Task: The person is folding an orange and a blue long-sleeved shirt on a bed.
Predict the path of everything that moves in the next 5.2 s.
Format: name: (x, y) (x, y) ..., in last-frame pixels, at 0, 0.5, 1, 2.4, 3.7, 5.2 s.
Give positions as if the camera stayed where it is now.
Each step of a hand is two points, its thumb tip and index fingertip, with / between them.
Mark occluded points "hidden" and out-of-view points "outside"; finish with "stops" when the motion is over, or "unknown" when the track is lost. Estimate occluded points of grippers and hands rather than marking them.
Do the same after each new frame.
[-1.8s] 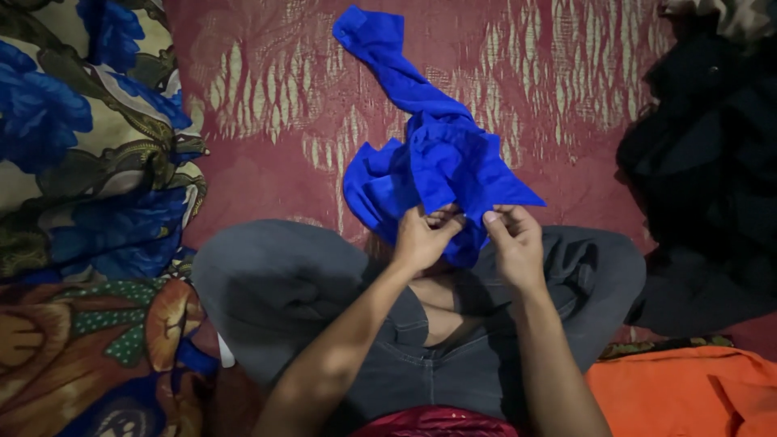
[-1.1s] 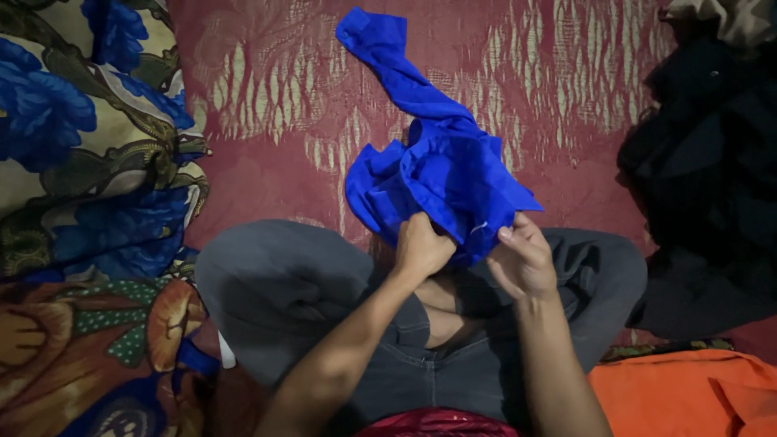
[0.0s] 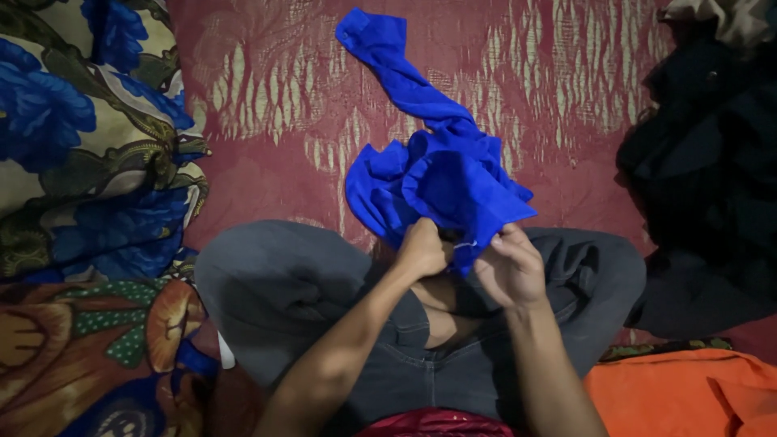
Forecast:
left hand: (456, 247)/(451, 236) (429, 201)/(437, 207) (441, 201)/(439, 205) (462, 221)/(453, 213) (461, 223)/(460, 216) (458, 223)/(461, 216)
right hand: (496, 238)/(478, 208) (538, 216)/(528, 198) (478, 219)/(485, 210) (473, 224)/(475, 217) (474, 222)/(480, 219) (478, 227)/(472, 219)

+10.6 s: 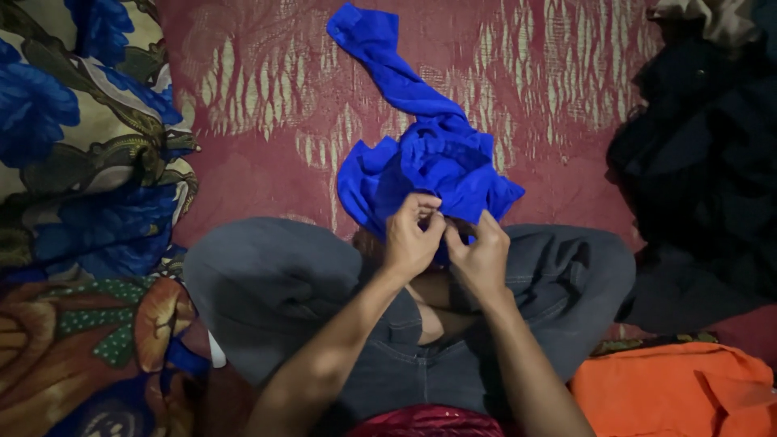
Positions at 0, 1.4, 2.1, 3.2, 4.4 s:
blue long-sleeved shirt: (427, 168) (426, 166) (425, 163) (435, 179) (447, 186)
left hand: (439, 212)/(432, 200) (447, 221)/(430, 203) (448, 217)/(428, 192) (423, 193)/(426, 195) (417, 190)/(419, 161)
right hand: (450, 219)/(454, 207) (468, 216)/(453, 219) (468, 212)/(460, 208) (504, 200)/(502, 196) (539, 203)/(541, 187)

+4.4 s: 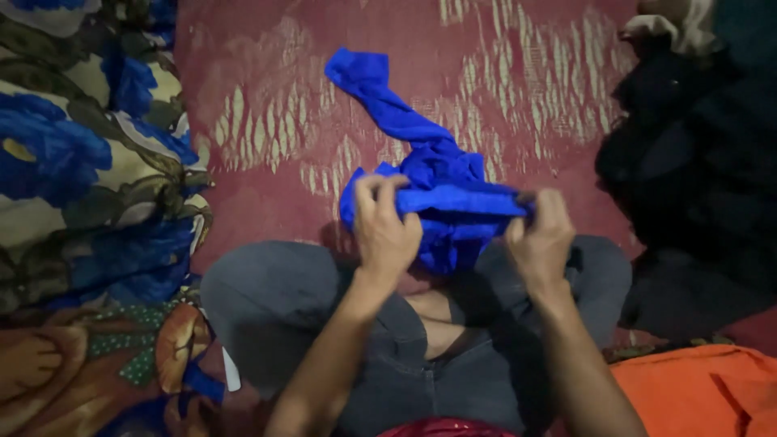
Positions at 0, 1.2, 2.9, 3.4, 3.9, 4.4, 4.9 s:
blue long-sleeved shirt: (435, 200) (470, 206) (468, 65) (441, 19) outside (401, 109) (393, 122)
left hand: (407, 205)/(406, 179) (356, 207)/(361, 103) outside outside outside (234, 191)/(226, 172) (234, 228)/(234, 216)
right hand: (525, 209)/(525, 194) (616, 88)/(629, 37) unknown

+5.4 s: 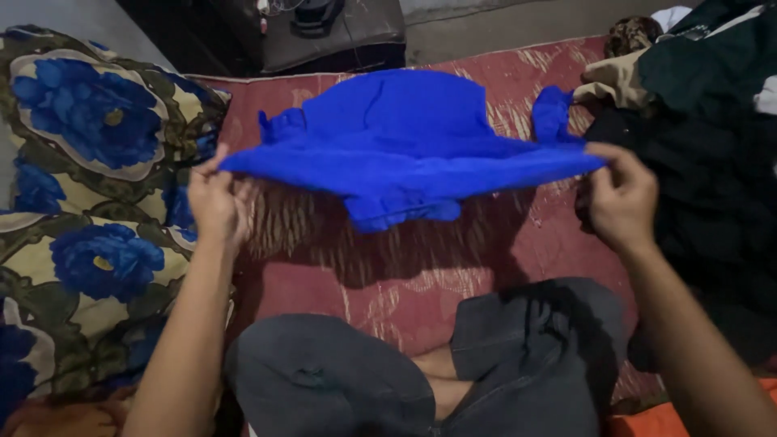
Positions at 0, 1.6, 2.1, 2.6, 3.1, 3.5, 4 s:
blue long-sleeved shirt: (398, 136) (430, 21) (409, 164) (414, 155) (412, 176) (413, 180) (406, 185)
left hand: (230, 172)/(222, 163) (188, 2)/outside (312, 257)/(313, 247) (308, 241)/(303, 231) (302, 270)/(300, 262) (302, 258)/(297, 251) (311, 186)/(296, 180)
right hand: (594, 165)/(587, 154) (689, 48)/(688, 51) (506, 258)/(502, 250) (521, 242)/(524, 238) (514, 275)/(515, 273) (507, 271)/(519, 270) (515, 225)/(543, 219)

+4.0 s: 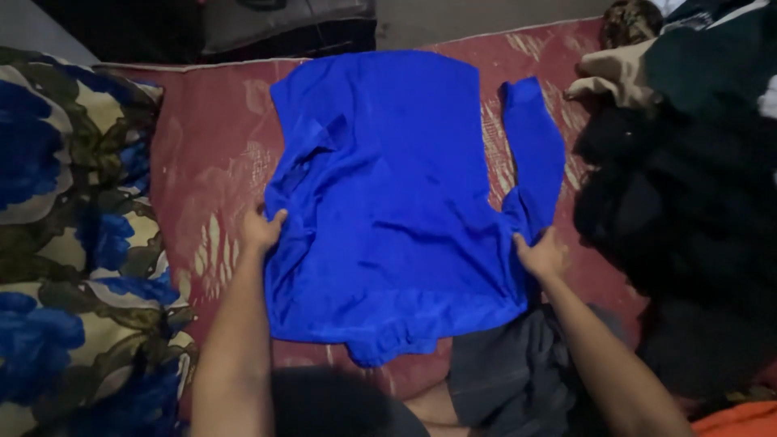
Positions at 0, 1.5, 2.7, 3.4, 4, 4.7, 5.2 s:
blue long-sleeved shirt: (391, 200) (401, 203) (393, 207) (386, 218) (387, 216) (382, 205) (379, 239)
left hand: (282, 209)/(263, 202) (430, 356)/(452, 318) (461, 355)/(462, 321) (441, 274)/(450, 268) (405, 278)/(423, 268) (356, 291)/(370, 274) (297, 294)/(318, 272)
right hand: (514, 237)/(544, 229) (554, 201)/(567, 186) (772, 102)/(754, 96) (287, 331)/(269, 316) (441, 124)/(450, 104) (408, 119)/(412, 90) (439, 273)/(447, 239)

